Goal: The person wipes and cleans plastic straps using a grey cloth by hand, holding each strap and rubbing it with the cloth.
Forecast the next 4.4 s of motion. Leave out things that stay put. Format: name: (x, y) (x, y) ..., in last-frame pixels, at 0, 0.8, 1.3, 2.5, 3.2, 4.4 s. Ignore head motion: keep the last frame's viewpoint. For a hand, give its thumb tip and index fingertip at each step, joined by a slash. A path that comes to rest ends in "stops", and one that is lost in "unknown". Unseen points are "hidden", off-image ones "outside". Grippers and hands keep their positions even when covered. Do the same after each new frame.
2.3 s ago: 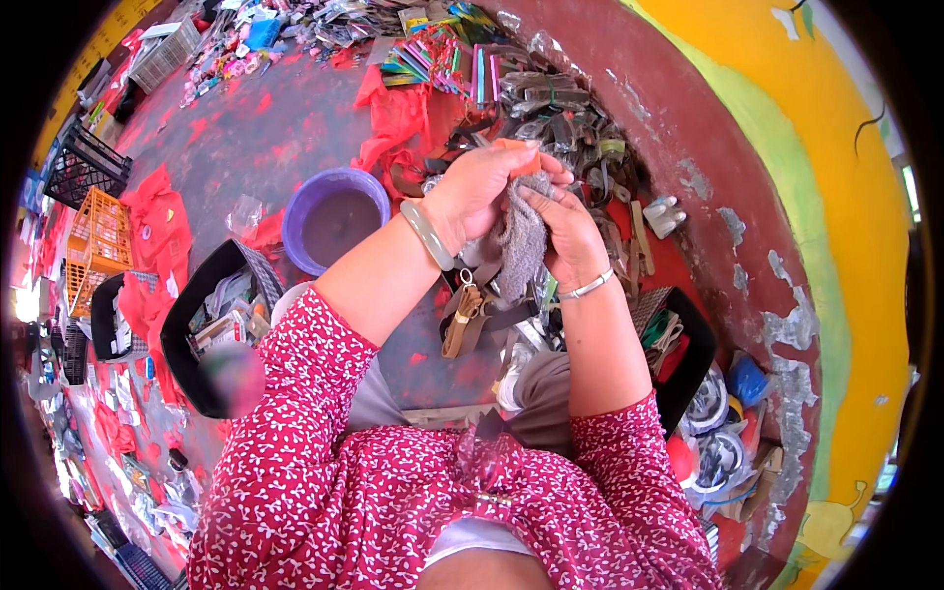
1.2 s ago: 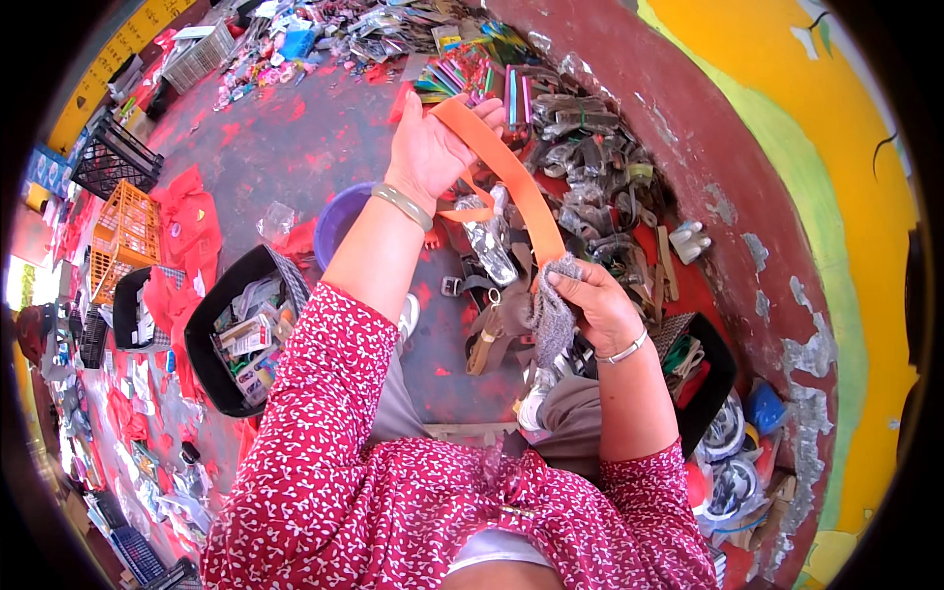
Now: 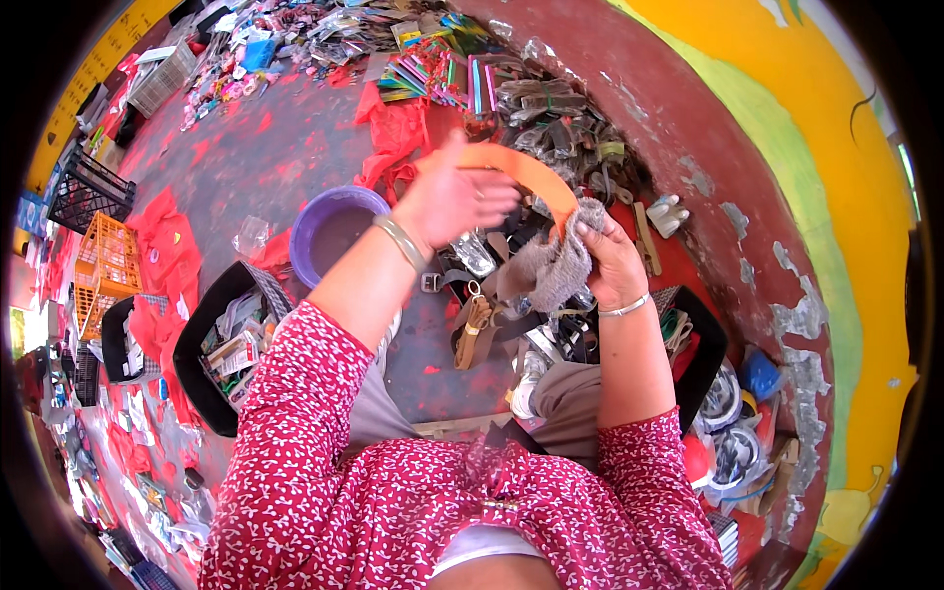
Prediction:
orange strap: (513, 164) (492, 160) (461, 163) (491, 184) (533, 203) (500, 195)
grey cloth: (562, 260) (602, 210) (532, 196) (539, 199) (610, 223) (513, 249)
left hand: (457, 132)/(503, 181) (514, 168)/(511, 142) (540, 253)/(568, 201) (539, 273)/(576, 205) (542, 222)/(563, 187) (489, 173)/(521, 169)
right hand: (579, 226)/(569, 208) (635, 184)/(634, 164) (538, 200)/(545, 183) (548, 201)/(552, 185) (640, 177)/(639, 167) (519, 243)/(510, 229)

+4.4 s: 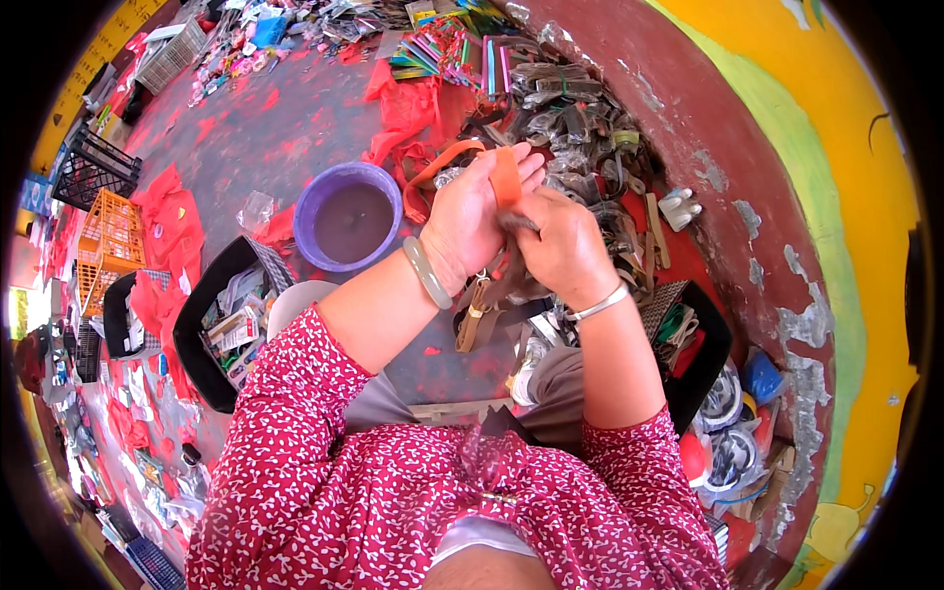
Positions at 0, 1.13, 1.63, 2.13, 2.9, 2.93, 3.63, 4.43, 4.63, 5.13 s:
orange strap: (504, 174) (504, 175) (477, 184) (481, 179) (485, 162) (487, 162) (482, 149) (490, 152) (478, 148) (483, 162)
grey cloth: (516, 230) (564, 243) (523, 276) (533, 200) (530, 218) (533, 218) (536, 206) (514, 232) (508, 231) (499, 250)
left hand: (493, 151)/(527, 147) (486, 143)/(520, 138) (456, 121)/(488, 121) (455, 127)/(487, 126) (464, 115)/(504, 106) (468, 116)/(505, 107) (494, 127)/(533, 123) (517, 148)/(548, 154) (503, 138)/(540, 160) (490, 130)/(524, 164)
right hand: (523, 224)/(514, 209) (554, 210)/(545, 192) (522, 267)/(512, 253) (537, 180)/(537, 163) (532, 195)/(537, 155) (537, 189)/(542, 154) (560, 174)/(540, 161) (507, 207)/(507, 186) (499, 197)/(496, 182) (490, 206)/(475, 192)

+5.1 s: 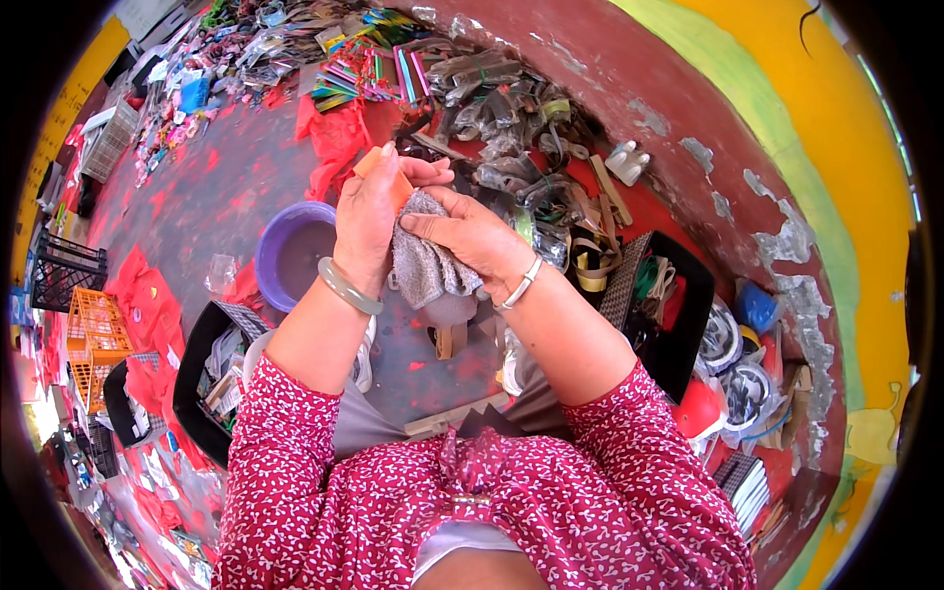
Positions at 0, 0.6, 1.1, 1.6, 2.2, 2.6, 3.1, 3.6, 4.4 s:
orange strap: (389, 177) (420, 187) (400, 165) (388, 164) (386, 156) (477, 171) (428, 170) (434, 160) (476, 192)
grey cloth: (426, 257) (443, 259) (443, 230) (420, 238) (415, 233) (483, 262) (469, 272) (438, 218) (584, 184)
left hand: (387, 145)/(431, 167) (396, 142)/(427, 157) (423, 167)/(450, 158) (399, 158)/(435, 169) (399, 158)/(434, 155) (491, 173)/(509, 187) (425, 120)/(453, 130) (430, 151)/(464, 151) (450, 136)/(485, 138)
right hand: (406, 217)/(391, 208) (445, 213)/(428, 212) (445, 177)/(427, 176) (405, 204)/(397, 192) (407, 180)/(393, 179) (478, 219)/(465, 221) (463, 250)/(466, 216) (448, 177)/(447, 174) (640, 172)/(616, 163)

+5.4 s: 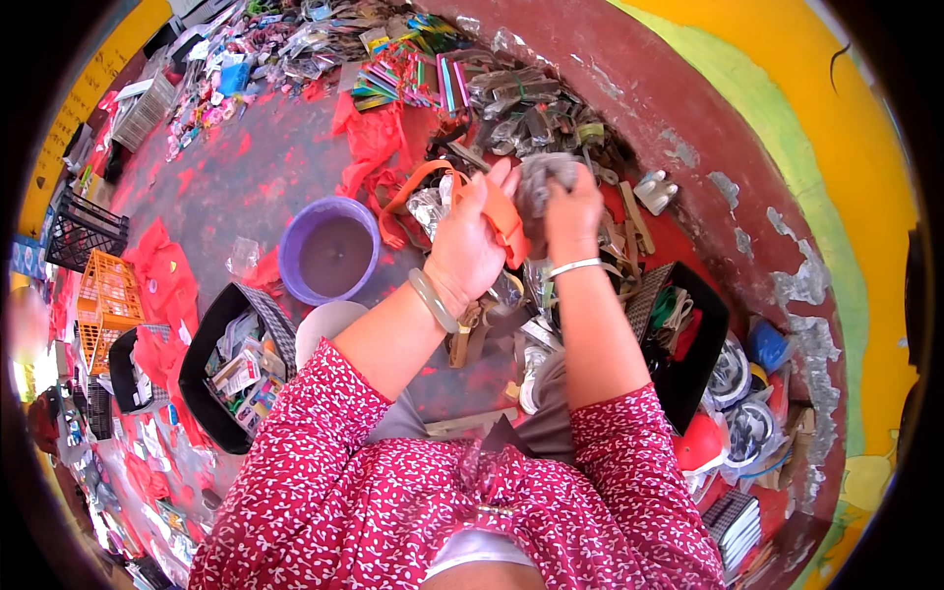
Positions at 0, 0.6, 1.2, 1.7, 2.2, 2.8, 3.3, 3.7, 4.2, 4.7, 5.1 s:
orange strap: (496, 204) (471, 196) (473, 193) (436, 170) (459, 179) (432, 171) (461, 178) (455, 176) (465, 176) (482, 201) (473, 214)
grey cloth: (543, 184) (507, 199) (504, 196) (495, 206) (556, 224) (470, 218) (565, 231) (493, 191) (533, 285) (521, 219) (510, 218)
left hand: (471, 175)/(504, 166) (464, 179)/(496, 169) (458, 174)/(494, 165) (458, 170)/(495, 163) (433, 147)/(478, 138) (444, 164)/(486, 161) (434, 143)/(486, 137) (414, 153)/(492, 141) (498, 189)/(507, 150) (532, 258)/(548, 233) (498, 281)/(505, 274)
right hand: (544, 176)/(548, 165) (506, 207)/(514, 192) (500, 202)/(513, 189) (490, 215)/(504, 193) (565, 186)/(566, 175) (485, 228)/(472, 198) (584, 192)/(577, 172) (505, 206)/(499, 177) (539, 246)/(520, 221) (522, 223)/(535, 204) (504, 221)/(523, 221)

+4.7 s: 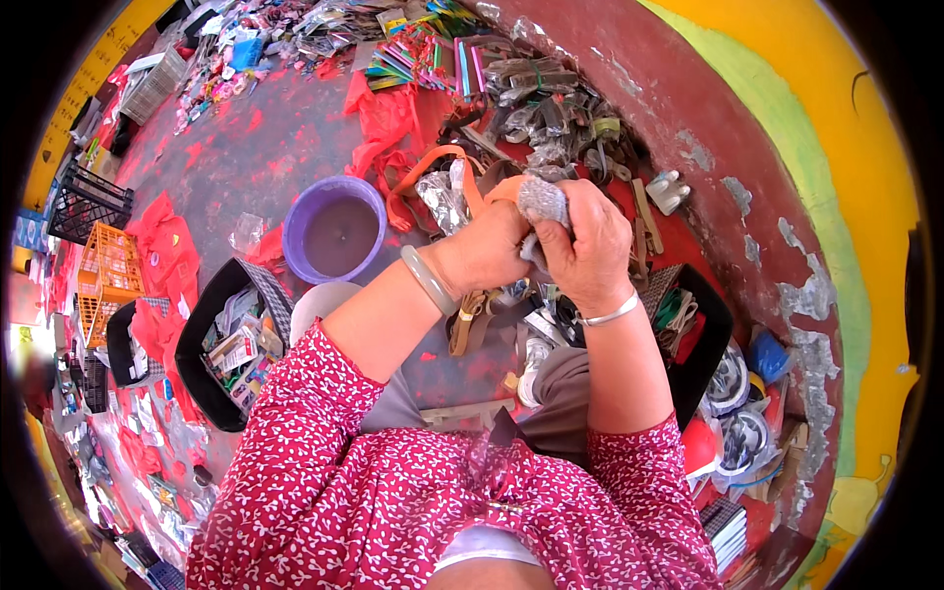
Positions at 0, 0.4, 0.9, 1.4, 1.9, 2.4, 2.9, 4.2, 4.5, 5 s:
orange strap: (501, 189) (490, 202) (516, 214) (490, 205) (516, 223) (481, 204) (512, 206) (515, 208) (463, 193) (473, 215)
grey cloth: (541, 209) (528, 208) (567, 244) (529, 236) (583, 253) (528, 220) (574, 246) (595, 241) (523, 242) (516, 287)
left hand: (548, 251)/(566, 226) (511, 272)/(519, 266) (522, 251)/(544, 246) (506, 276)/(508, 272) (515, 256)/(533, 264) (526, 253)/(535, 238) (516, 234)/(527, 236) (521, 237)/(534, 237) (537, 246)/(549, 224) (525, 292)/(529, 278)
right hand: (543, 214)/(557, 196) (522, 211)/(542, 212) (564, 217)/(569, 200) (524, 208)/(539, 220) (589, 202)/(578, 187) (516, 216)/(515, 195) (582, 192)/(569, 179) (609, 189)/(608, 167) (528, 230)/(526, 187) (518, 209)/(520, 212)

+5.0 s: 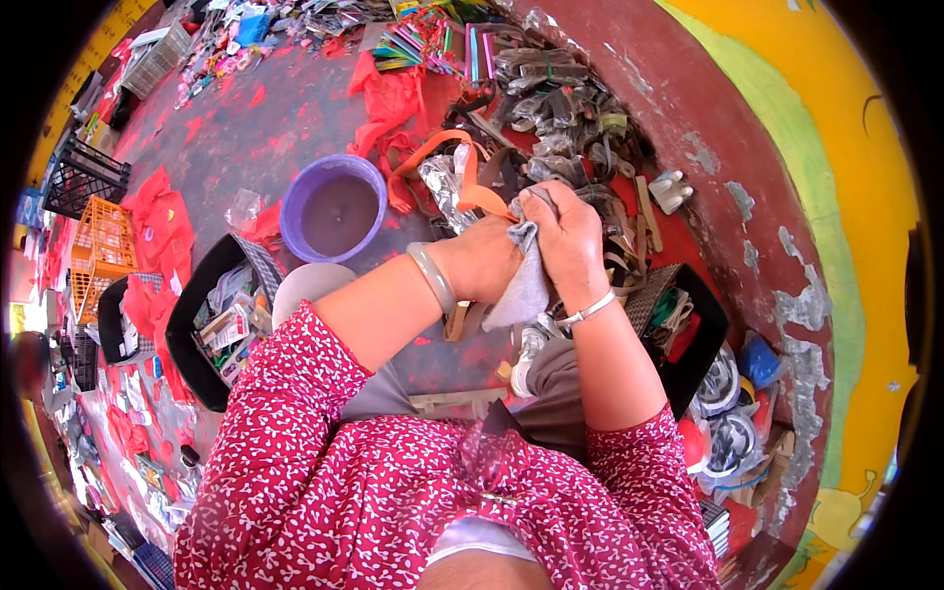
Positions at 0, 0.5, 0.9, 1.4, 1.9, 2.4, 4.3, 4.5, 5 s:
orange strap: (481, 198) (506, 206) (525, 200) (495, 184) (530, 225) (489, 203) (484, 159) stops
grey cloth: (524, 273) (548, 232) (601, 206) (533, 234) (576, 234) (540, 266) (508, 198) (496, 211) (488, 221)
left hand: (531, 279)/(535, 265) (546, 291)/(567, 278) (532, 234)/(556, 228) (528, 266)/(546, 254) (529, 279)/(555, 269) (526, 285)/(544, 278) (471, 123)/(516, 128) (475, 129)/(521, 135) (470, 128)/(518, 128)
right hand: (530, 193)/(532, 197) (547, 189)/(552, 198) (633, 167)/(628, 155) (531, 203)/(527, 188) (571, 186)/(563, 186) (525, 201)/(531, 199) (506, 194)/(506, 179) (498, 202)/(494, 190) (498, 206)/(492, 192)

